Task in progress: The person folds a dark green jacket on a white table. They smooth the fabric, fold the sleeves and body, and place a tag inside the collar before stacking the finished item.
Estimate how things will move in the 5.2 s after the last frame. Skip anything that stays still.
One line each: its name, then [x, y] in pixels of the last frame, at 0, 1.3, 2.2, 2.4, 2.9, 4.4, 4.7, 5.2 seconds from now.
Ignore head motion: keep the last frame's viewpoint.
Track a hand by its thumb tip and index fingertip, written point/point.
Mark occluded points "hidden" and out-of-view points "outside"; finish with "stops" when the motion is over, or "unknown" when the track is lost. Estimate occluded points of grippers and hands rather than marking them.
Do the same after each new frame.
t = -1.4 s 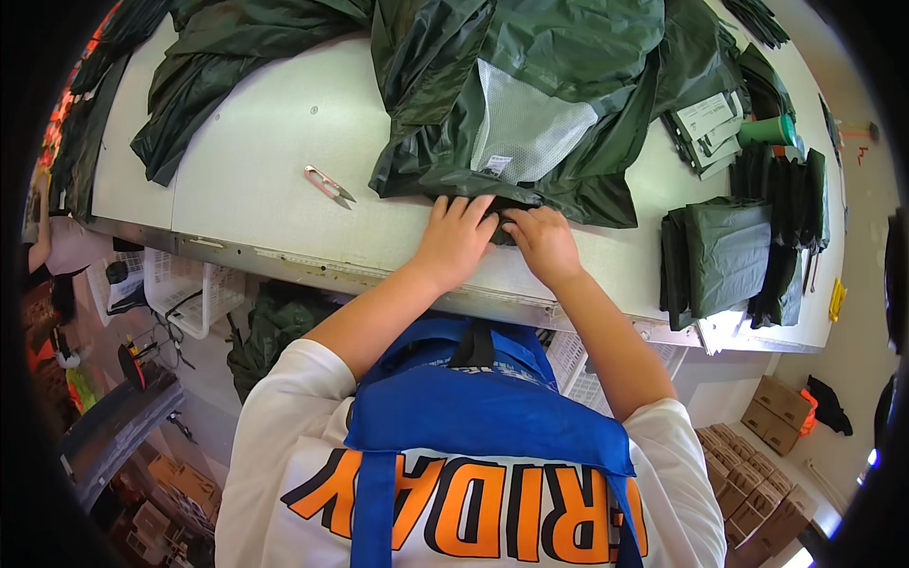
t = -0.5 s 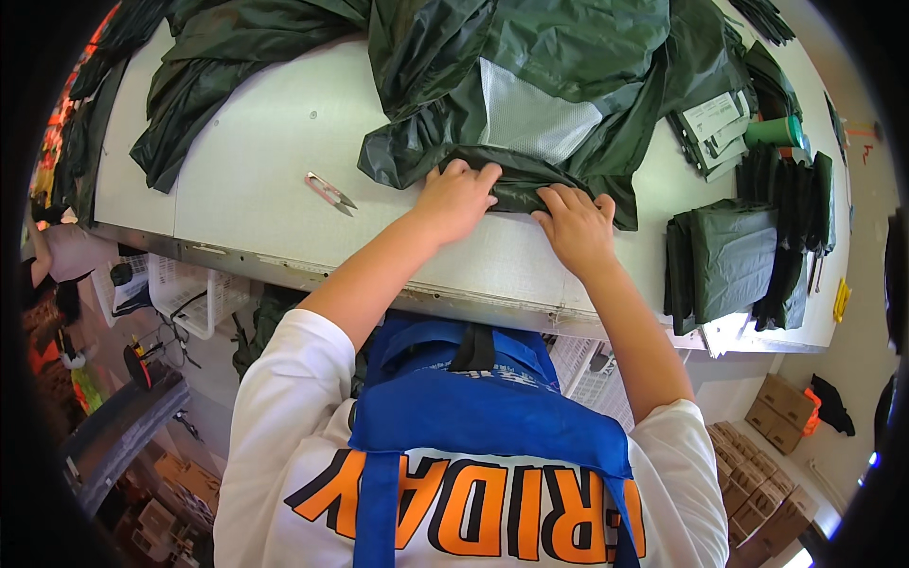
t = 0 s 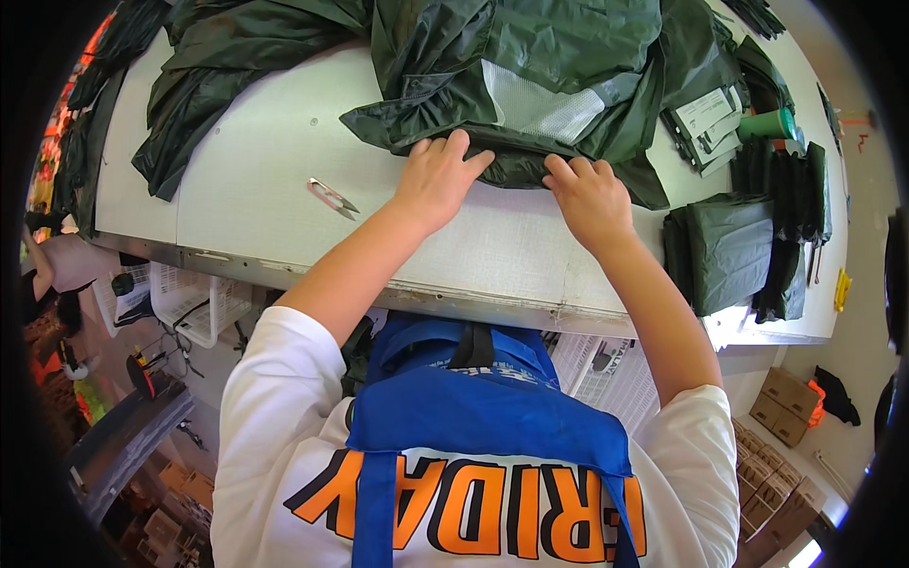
dark green jacket with white mesh lining: [533, 68] [531, 105] [534, 110] [534, 111] [531, 100] [465, 91] [458, 94] [456, 94]
small thread snips: [332, 197] [332, 197] [332, 197] [332, 197] [334, 197] [410, 207] [404, 202] [412, 203]
left hand: [466, 183]/[487, 157] [523, 254]/[523, 242] [529, 259]/[526, 257] [472, 226]/[467, 225] [339, 201]/[327, 184] [372, 206]/[362, 213] [378, 216]/[370, 221] [381, 223]/[372, 227]
right hand: [549, 184]/[554, 166] [546, 260]/[549, 251] [545, 270]/[550, 264] [561, 267]/[568, 263] [575, 277]/[581, 270] [411, 226]/[420, 197] [405, 220]/[414, 195] [413, 216]/[422, 200]

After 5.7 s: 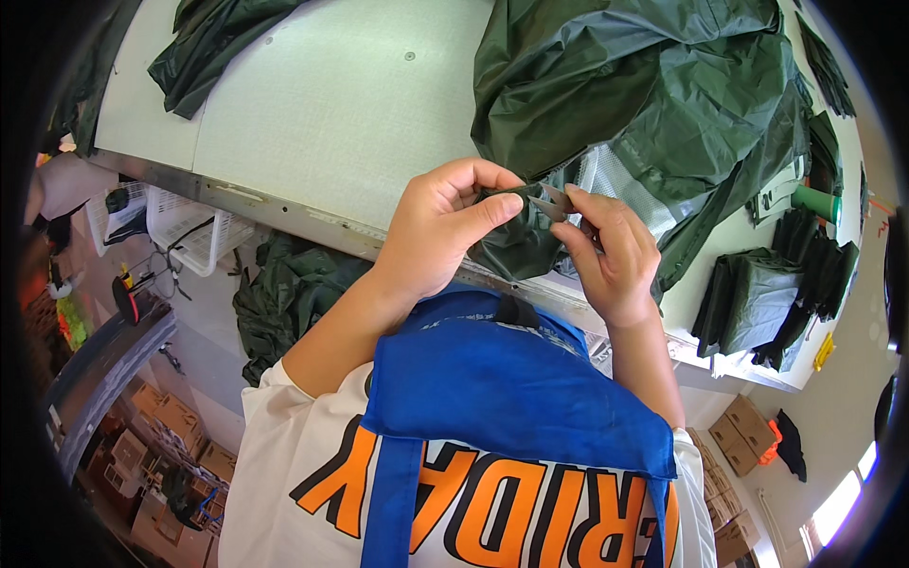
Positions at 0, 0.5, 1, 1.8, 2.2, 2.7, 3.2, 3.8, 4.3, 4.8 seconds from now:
dark green jacket with white mesh lining: [639, 114] [638, 118] [635, 131] [672, 168] [682, 170] [684, 170] [653, 149] [664, 139] [661, 158] [703, 167]
small thread snips: [562, 209] [573, 220] [686, 262] [716, 322] [706, 303] [701, 295] [768, 322] [633, 162] [678, 222] [735, 192]
left hand: [514, 202]/[519, 188] [504, 210]/[501, 202] [410, 167]/[408, 155] [645, 264]/[647, 260] [630, 277]/[627, 266] [627, 277]/[627, 272] [583, 281]/[622, 235] [601, 255]/[626, 221] [546, 45]/outside [508, 197]/[538, 123]
right hand: [556, 230]/[576, 195] [568, 236]/[581, 210] [664, 250]/[679, 234] [689, 321]/[688, 293] [662, 292]/[691, 272] [650, 285]/[687, 268] [748, 303]/[743, 281] [617, 172]/[628, 144] [650, 207]/[658, 186] [651, 166]/[674, 117]

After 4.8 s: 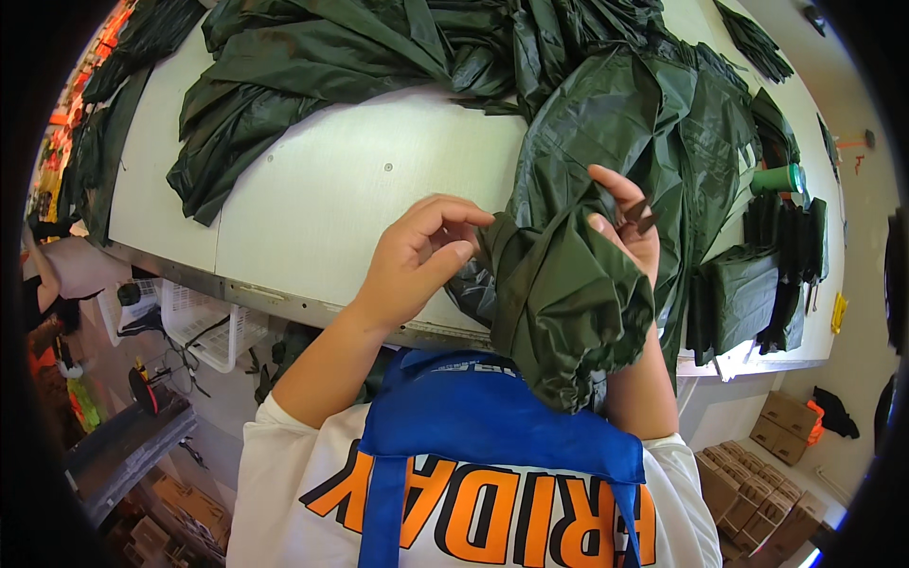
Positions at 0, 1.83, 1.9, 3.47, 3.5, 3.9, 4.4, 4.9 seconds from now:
dark green jacket with white mesh lining: [618, 206] [598, 260] [597, 249] [620, 229] [622, 230] [639, 251] [603, 241] [528, 245]
small thread snips: [638, 217] hidden hidden [557, 322] [553, 325] [483, 358] [674, 204] [644, 207]
left hand: [476, 270]/[488, 212] [220, 217]/[195, 198] [187, 216]/[157, 206] [510, 178]/[520, 174] [510, 172]/[523, 171] [633, 164]/[609, 128] [377, 280]/[417, 245] [422, 158]/[431, 111]
right hand: [578, 219]/[592, 173] [670, 203]/[659, 192] [653, 209]/[650, 202] [550, 302]/[549, 285] [547, 305]/[546, 288] [491, 348]/[488, 337] [659, 212]/[679, 195] [633, 206]/[633, 198]

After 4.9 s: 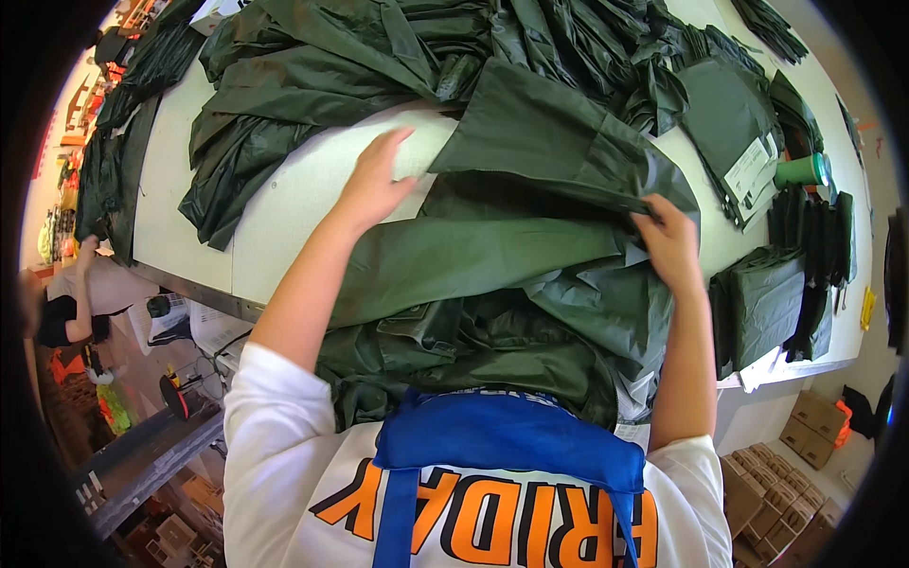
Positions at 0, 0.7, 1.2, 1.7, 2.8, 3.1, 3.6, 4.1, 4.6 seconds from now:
dark green jacket with white mesh lining: [525, 263] [585, 230] [539, 265] [506, 292] [485, 326] [489, 328] [475, 332] [494, 349] [499, 344]
small thread snips: [650, 216] [591, 277] [516, 346] hidden hidden hidden [678, 255] [607, 406] [632, 367]
left hand: [411, 179]/[415, 131] outside [479, 246]/[485, 220] [366, 365]/[378, 346] [495, 250]/[532, 194] [500, 284]/[507, 196] [513, 281]/[504, 230] [536, 272]/[520, 237] [526, 273]/[503, 239]
right hand: [638, 216]/[638, 207] [787, 258]/[770, 235] [519, 335]/[502, 301] [604, 209]/[622, 218] [608, 262]/[609, 274] [625, 252]/[625, 270] [639, 231]/[641, 229] [570, 320]/[578, 301] [595, 334]/[624, 301]

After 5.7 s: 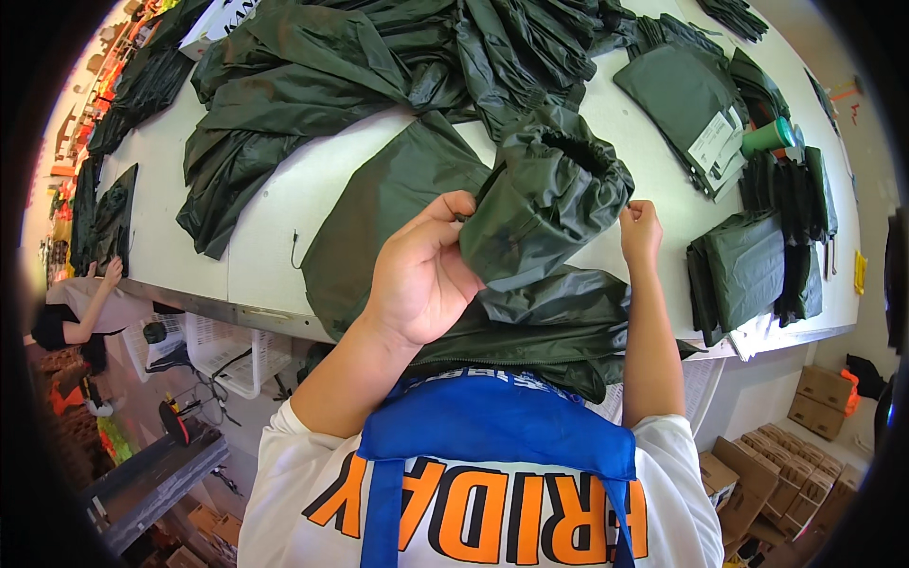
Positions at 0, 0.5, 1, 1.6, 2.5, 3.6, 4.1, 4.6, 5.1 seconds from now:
dark green jacket with white mesh lining: [483, 277] [474, 277] [472, 261] [459, 291] [449, 274] [391, 298] [419, 274] [448, 223] [469, 221]
small thread snips: [631, 209] [631, 192] [638, 165] [630, 218] [630, 218] [630, 218] [630, 218] hidden hidden
left hand: [457, 222]/[467, 204] [448, 227]/[469, 204] [451, 258]/[440, 221] [470, 248]/[479, 245] [453, 230]/[448, 226] [360, 290]/[339, 242] [368, 307]/[361, 283] [241, 201]/[224, 179] [384, 230]/[370, 191]
right hand: [624, 208]/[629, 207] [620, 198]/[630, 192] [631, 180]/[641, 165] [520, 266]/[510, 235] [557, 191]/[574, 200] [440, 338]/[400, 264] [533, 103]/[517, 91] [770, 24]/[752, 12] [676, 19]/[669, 7]

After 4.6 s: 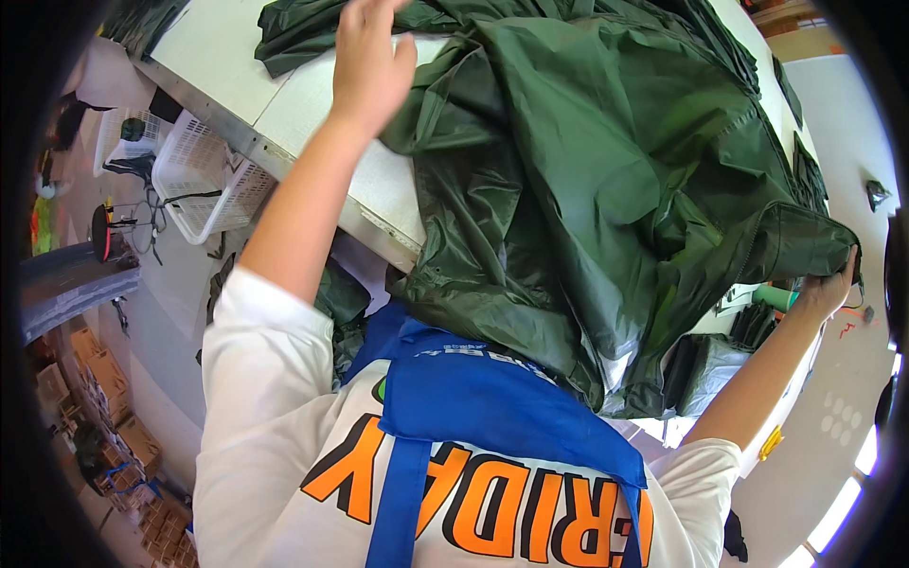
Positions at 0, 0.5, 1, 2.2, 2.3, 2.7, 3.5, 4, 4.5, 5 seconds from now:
dark green jacket with white mesh lining: [582, 206] [581, 212] [522, 196] [490, 174] [491, 174] [475, 170] [537, 214] [542, 206] [558, 220] [559, 231]
left hand: [399, 29]/outside [501, 164]/[514, 122] [371, 159]/[327, 138] [371, 136]/[364, 134] [349, 129]/[347, 127] [330, 101]/[330, 96] [500, 163]/[512, 159] [531, 216]/[546, 210] [540, 178]/[553, 178] [539, 209]/[559, 206]
right hand: [849, 249]/[844, 232] [806, 200]/[806, 188] [648, 226]/[628, 202] [454, 242]/[438, 225] [453, 243]/[439, 226] [485, 227]/[473, 209] [529, 190]/[534, 196] [574, 172]/[564, 165] [542, 232]/[555, 240] [547, 246]/[548, 229]

